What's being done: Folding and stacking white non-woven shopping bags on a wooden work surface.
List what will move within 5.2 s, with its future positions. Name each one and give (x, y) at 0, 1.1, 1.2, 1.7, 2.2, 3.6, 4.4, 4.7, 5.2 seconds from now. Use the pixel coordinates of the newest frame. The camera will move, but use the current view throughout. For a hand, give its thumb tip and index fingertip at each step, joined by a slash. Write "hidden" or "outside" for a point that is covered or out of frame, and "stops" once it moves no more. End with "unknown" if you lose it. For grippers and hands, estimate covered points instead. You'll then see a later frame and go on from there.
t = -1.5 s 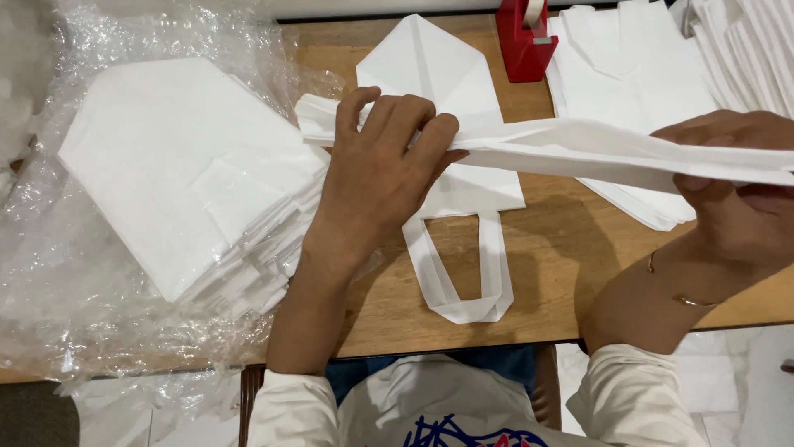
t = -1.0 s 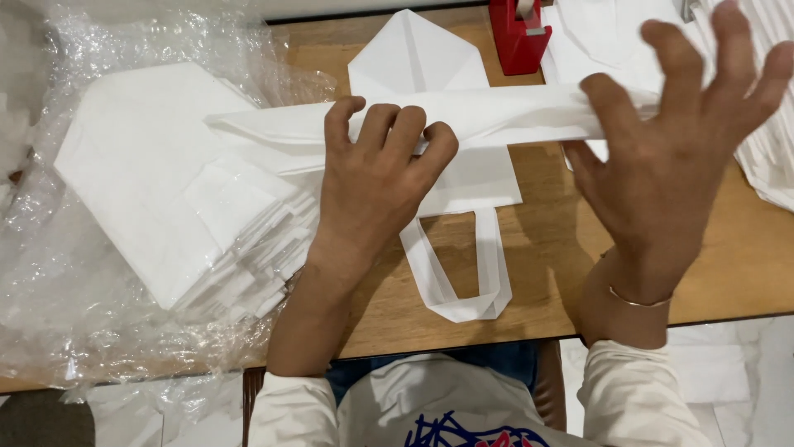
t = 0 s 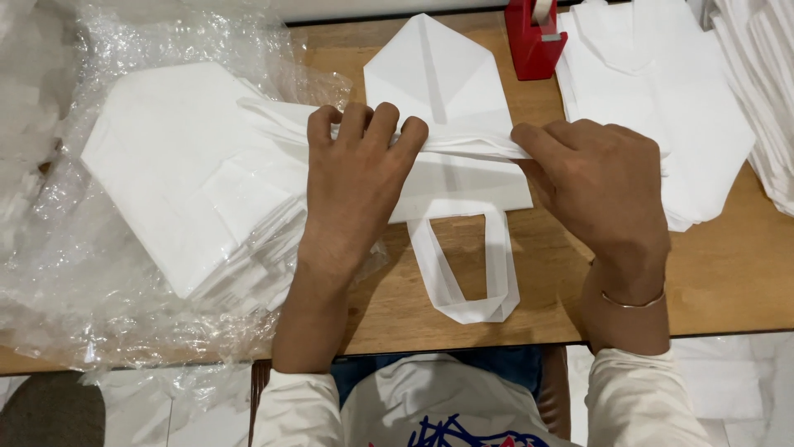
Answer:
bundle of white non-woven bags: (459, 140) (426, 273) (437, 285) (358, 283) (325, 303) (356, 276) (338, 259) (323, 253) (296, 244)
clear plastic packaging bag: (205, 186) (194, 216) (203, 204) (198, 219) (197, 210) stops
left hand: (368, 141)/(402, 134) (221, 223)/(208, 236) (194, 202)/(190, 215) (210, 224)/(206, 245) (313, 330)/(328, 304) (328, 266)/(295, 222) (334, 219)/(306, 176) (320, 205)/(287, 170) (406, 381)/(368, 285)
right hand: (544, 150)/(530, 147) (498, 321)/(511, 311) (517, 342)/(528, 331) (388, 319)/(356, 273) (319, 319)/(267, 276) (370, 225)/(361, 198) (401, 241)/(396, 208) (413, 302)/(400, 240) (398, 275)/(391, 219)

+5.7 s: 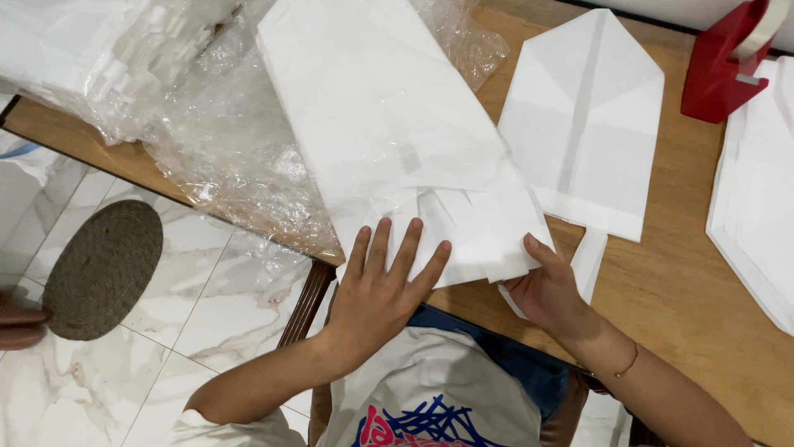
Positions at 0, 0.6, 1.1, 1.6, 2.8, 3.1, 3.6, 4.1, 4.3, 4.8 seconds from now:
bundle of white non-woven bags: (409, 161) (409, 164) (377, 109) (368, 101) (364, 70) stops
bundle of white bags with loop handles: (581, 124) (581, 124) (581, 124) (581, 124) (581, 124) (581, 124) (587, 125) (588, 130) (590, 132) (601, 142)
clear plastic packaging bag: (378, 93) (378, 93) (378, 93) (371, 106) (373, 112) (376, 96) stops
left hand: (436, 278)/(448, 243) (406, 203)/(415, 189) (402, 199)/(402, 190) (387, 174)/(380, 173) (463, 277)/(460, 277) (569, 270)/(578, 210) (559, 198)/(547, 156) (554, 171)/(542, 140) (560, 188)/(551, 152) (550, 163)/(533, 140)
right hand: (525, 233)/(507, 208) (486, 243)/(492, 222) (443, 169)/(463, 146) (423, 256)/(417, 220) (421, 232)/(417, 193) (571, 195)/(572, 198) (622, 201)/(652, 183) (630, 197)/(664, 180) (637, 204)/(675, 189) (640, 196)/(687, 185)

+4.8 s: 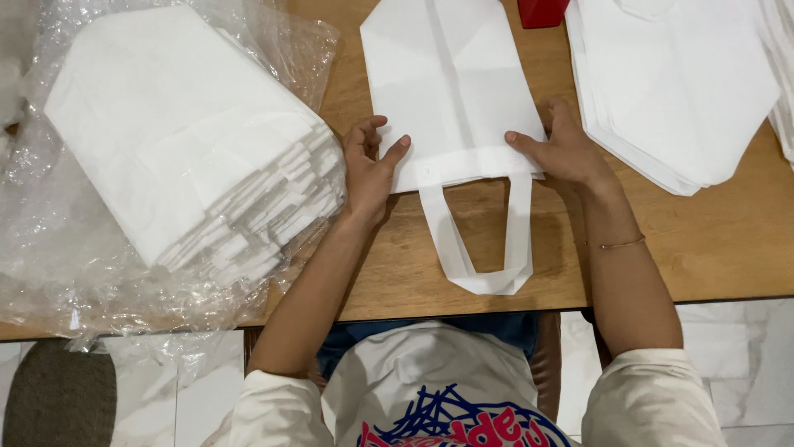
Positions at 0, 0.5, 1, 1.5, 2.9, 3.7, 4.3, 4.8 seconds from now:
bundle of white bags with loop handles: (454, 93) (460, 85) (476, 56) (516, 6) (512, 65) (514, 116) (562, 111) (568, 99)
left hand: (409, 139)/(385, 121) (412, 145)/(388, 123) (419, 132)/(381, 92) (455, 92)/outside (474, 155)/(544, 101) (525, 138)/(523, 43) (499, 109)/(482, 71) (405, 88)/(403, 99)
right hand: (501, 136)/(542, 103) (542, 104)/(567, 75) (592, 68)/(602, 60) (612, 39)/outside outside (599, 140)/(609, 97) (687, 108)/(709, 101) (735, 87)/(731, 78)

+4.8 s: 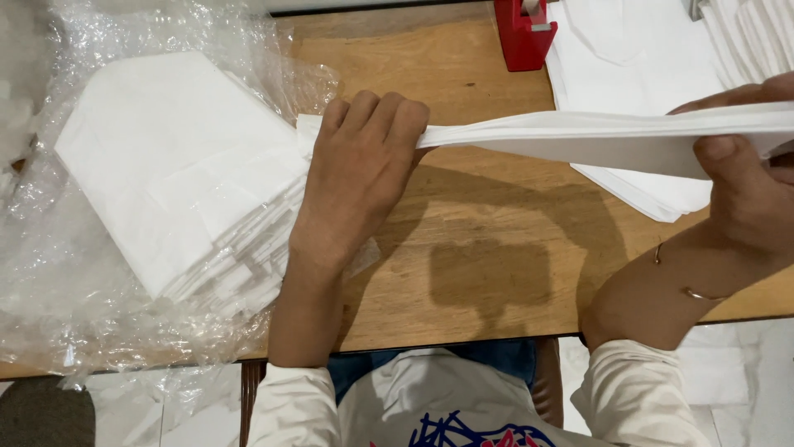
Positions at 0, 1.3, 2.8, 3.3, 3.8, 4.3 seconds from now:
bundle of white bags with loop handles: (558, 137) (422, 158) (326, 302) (325, 314) (334, 311) (335, 268)
clear plastic packaging bag: (198, 186) (198, 186) (184, 209) (182, 193) (175, 205) (197, 206)
left hand: (412, 126)/(409, 136) (362, 130)/(383, 153) (220, 243)/(213, 262) (235, 292)/(241, 287) (267, 251)/(268, 260) (277, 340)/(247, 338)
right hand: (702, 126)/(698, 118) (460, 165)/(437, 134) (378, 333)/(318, 302) (333, 251)/(318, 214) (329, 228)/(319, 204) (361, 193)/(386, 183)

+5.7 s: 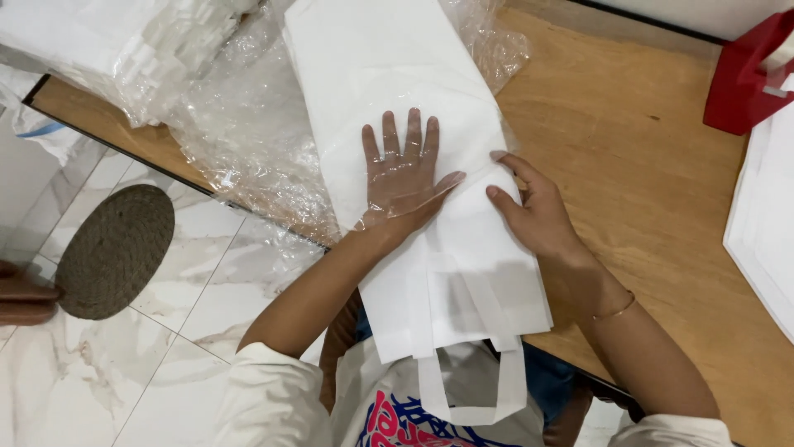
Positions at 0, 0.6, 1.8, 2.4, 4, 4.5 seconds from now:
bundle of white bags with loop handles: (440, 223) (445, 210) (443, 209) (430, 196) stops
left hand: (460, 174)/(432, 124) (466, 150)/(435, 104) (448, 179)/(423, 132) (439, 138)/(406, 99) (392, 104)/(358, 41) (374, 104)/(359, 43)
right hand: (493, 187)/(496, 152) (494, 200)/(491, 167) (515, 203)/(517, 158) (497, 199)/(489, 168) (480, 188)/(468, 170) (477, 191)/(465, 173)

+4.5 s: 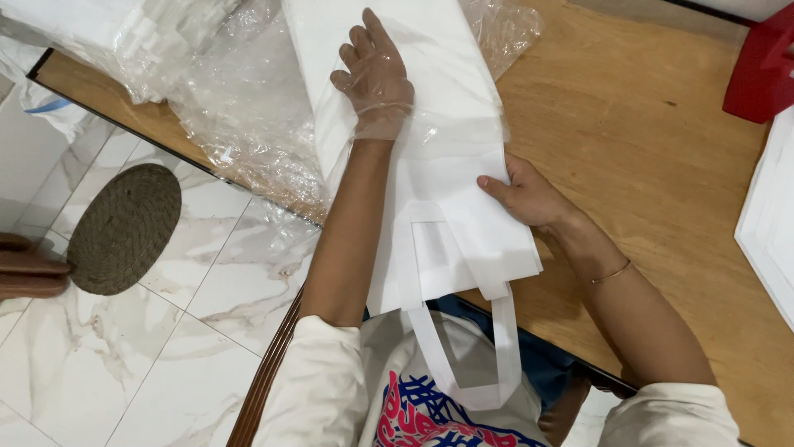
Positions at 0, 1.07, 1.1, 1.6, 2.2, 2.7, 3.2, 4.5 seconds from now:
bundle of white bags with loop handles: (434, 180) (432, 178) (433, 177) (428, 179) (433, 172) (432, 167) (420, 150) (416, 114)
left hand: (378, 84)/(364, 19) (361, 45)/(355, 1) (365, 48)/(356, 3) (384, 37)/(382, 31) (388, 21)/(392, 23) (454, 75)/(417, 48) (456, 87)/(424, 55) (402, 240)/(427, 211)
right hand: (479, 176)/(468, 158) (485, 179)/(477, 163) (484, 180)/(477, 163) (481, 188)/(470, 173) (487, 181)/(477, 167) (496, 165)/(483, 158) (494, 210)/(489, 181) (507, 249)/(510, 162)

